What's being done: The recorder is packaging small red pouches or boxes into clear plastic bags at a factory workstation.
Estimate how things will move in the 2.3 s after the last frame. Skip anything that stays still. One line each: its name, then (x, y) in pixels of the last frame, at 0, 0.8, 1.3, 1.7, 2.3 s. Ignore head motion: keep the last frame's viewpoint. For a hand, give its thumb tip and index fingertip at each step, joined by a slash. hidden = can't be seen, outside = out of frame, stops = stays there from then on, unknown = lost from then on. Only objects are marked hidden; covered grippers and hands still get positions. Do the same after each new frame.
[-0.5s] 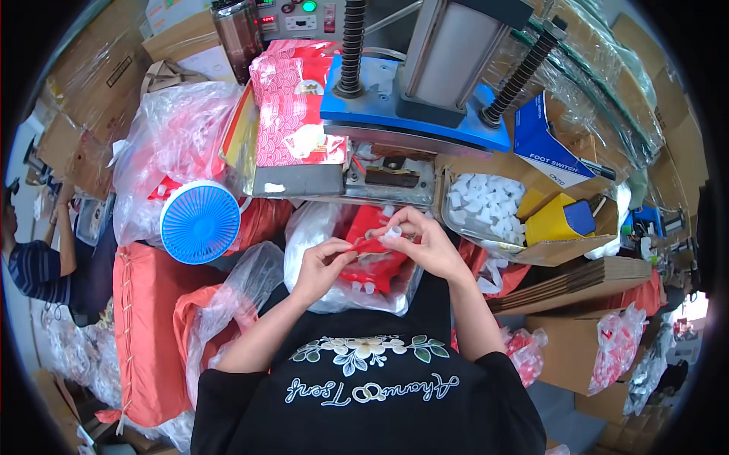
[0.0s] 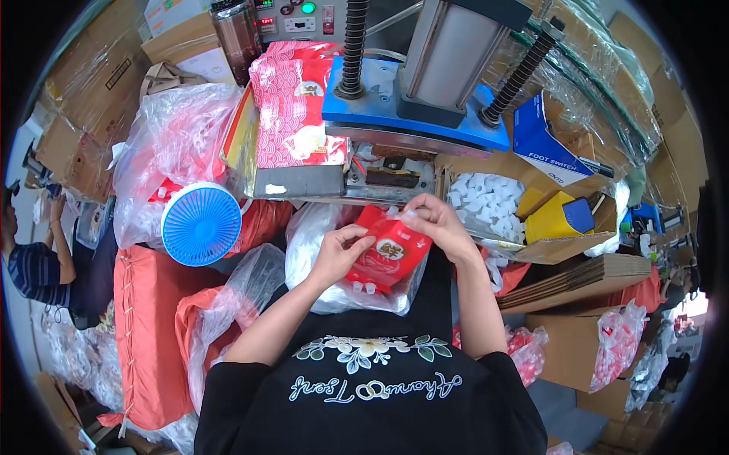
red printed pouch: (391, 253) (390, 216) (390, 206) (390, 206) hidden
red printed pouch: (296, 117) (296, 117) (296, 117) (354, 224) (393, 215)
white plastic spout: hidden hidden (466, 213) (409, 218) hidden
left hand: (370, 243)/(373, 237) (376, 196)/(380, 200) (324, 196)/(309, 161) (353, 240)/(352, 237) (381, 196)/(386, 203)
right hand: (405, 221)/(409, 212) (458, 206)/(464, 195) (463, 214)/(464, 206) (417, 223)/(417, 209) (463, 193)/(465, 181)

